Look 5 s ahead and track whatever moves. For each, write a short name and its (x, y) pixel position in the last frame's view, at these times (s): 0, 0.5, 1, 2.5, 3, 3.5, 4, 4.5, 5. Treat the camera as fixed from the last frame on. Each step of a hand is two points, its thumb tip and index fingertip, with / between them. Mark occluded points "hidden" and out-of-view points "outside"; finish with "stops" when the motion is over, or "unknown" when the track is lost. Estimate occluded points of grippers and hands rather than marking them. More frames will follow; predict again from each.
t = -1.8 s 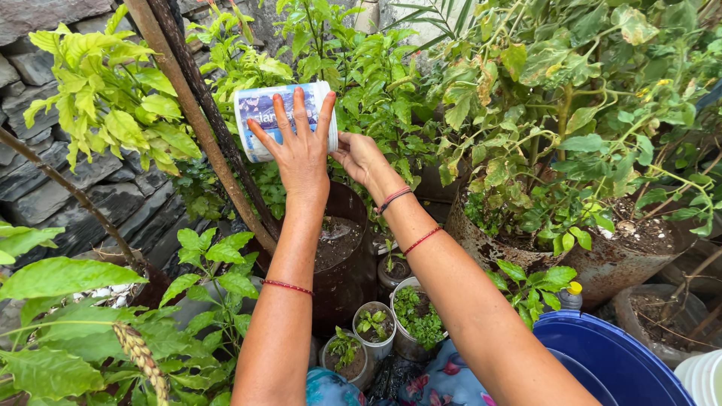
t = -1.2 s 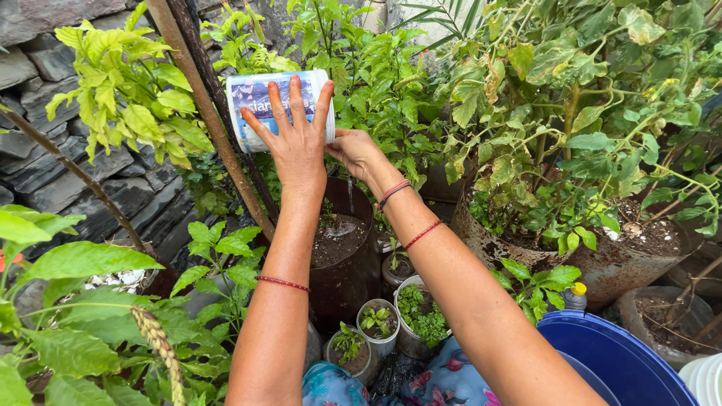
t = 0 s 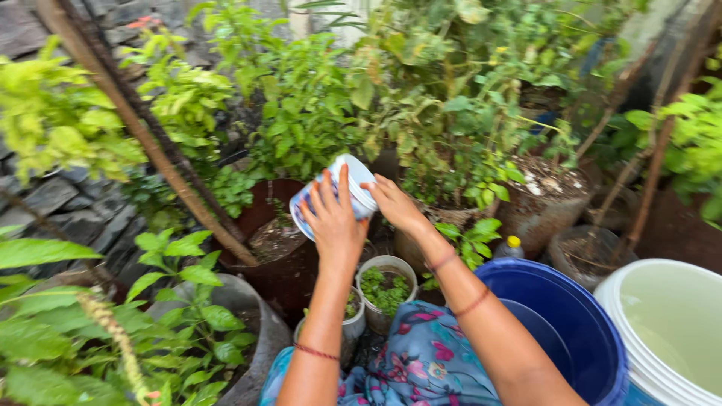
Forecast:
small white plastic paint tub with blue label: (334, 198) (482, 268) (511, 363) (441, 271) (388, 205) (347, 229) (359, 180) (361, 235) (498, 310)
left hand: (363, 218)/(341, 165) (503, 290)/(472, 235) (522, 354)/(483, 315) (461, 279)/(420, 230) (400, 238)/(356, 209) (361, 234)/(324, 207) (358, 210)/(325, 193) (371, 234)/(329, 212) (510, 303)/(471, 261)
right hand: (371, 187)/(364, 186) (481, 266)/(484, 265) (490, 319)/(495, 322) (427, 256)/(440, 251) (368, 233)/(388, 229) (336, 224)/(343, 214) (339, 206)/(353, 204) (342, 224)/(351, 221) (478, 277)/(484, 272)

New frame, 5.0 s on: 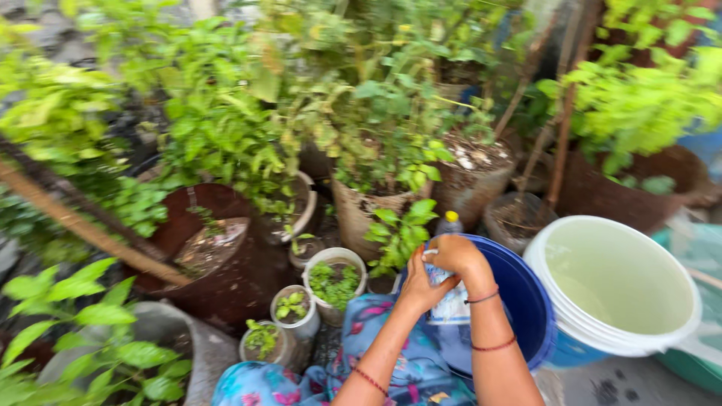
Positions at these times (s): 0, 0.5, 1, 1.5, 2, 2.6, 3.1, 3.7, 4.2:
small white plastic paint tub with blue label: (447, 289) (470, 332) (479, 273) (395, 249) (288, 207) (293, 240) (246, 232) (230, 218) (249, 253)
left hand: (456, 281)/(416, 245) (478, 329)/(447, 291) (486, 291)/(456, 248) (403, 259)/(378, 223) (308, 205)/(259, 164) (304, 240)/(278, 209) (247, 222)/(210, 200) (262, 231)/(237, 213) (242, 236)/(203, 214)
right hand: (425, 259)/(430, 253) (445, 304)/(445, 300) (462, 262)/(464, 250) (380, 250)/(394, 244) (275, 190)/(277, 174) (291, 245)/(294, 226) (227, 226)/(218, 210) (249, 243)/(255, 226) (226, 232)/(230, 224)

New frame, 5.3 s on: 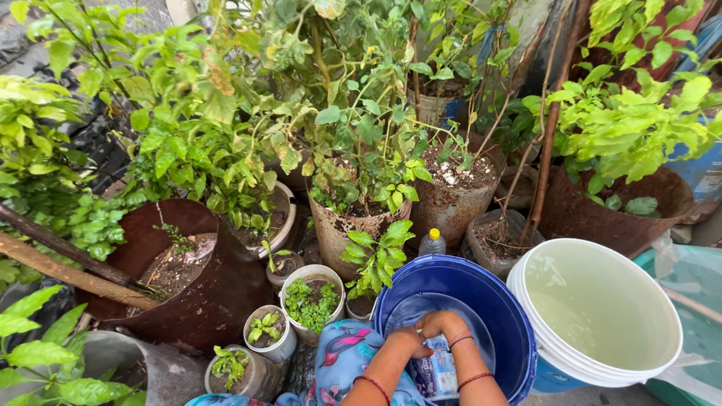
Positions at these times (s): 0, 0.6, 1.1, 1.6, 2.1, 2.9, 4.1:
small white plastic paint tub with blue label: (434, 363) (436, 346) (428, 329) (293, 300) (81, 278) (143, 261) (416, 316)
left hand: (437, 356)/(422, 335) (437, 331)/(417, 310) (436, 327)/(407, 282) (309, 322)/(288, 284) (80, 272)/(15, 241) (186, 284)/(134, 259) (421, 300)/(409, 266)
right hand: (420, 345)/(412, 334) (421, 322)/(421, 315) (407, 301)/(409, 287) (291, 324)/(294, 302) (49, 280)/(54, 247) (159, 292)/(173, 277) (411, 286)/(412, 272)

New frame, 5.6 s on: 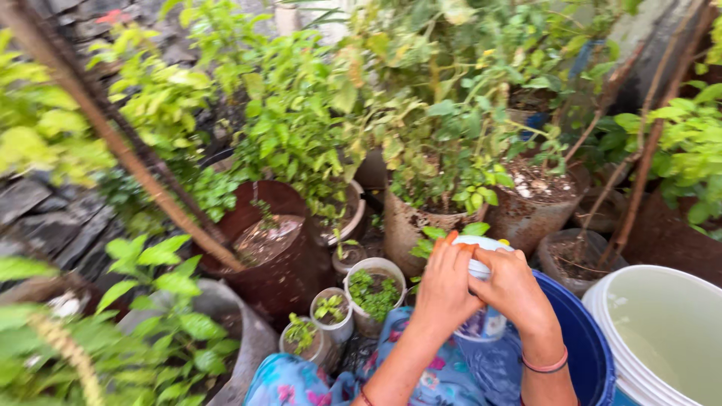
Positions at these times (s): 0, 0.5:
small white plastic paint tub with blue label: (479, 286) (368, 190)
left hand: (487, 284)/(473, 246) (373, 242)/(372, 206)
right hand: (465, 274)/(465, 254) (357, 233)/(383, 223)

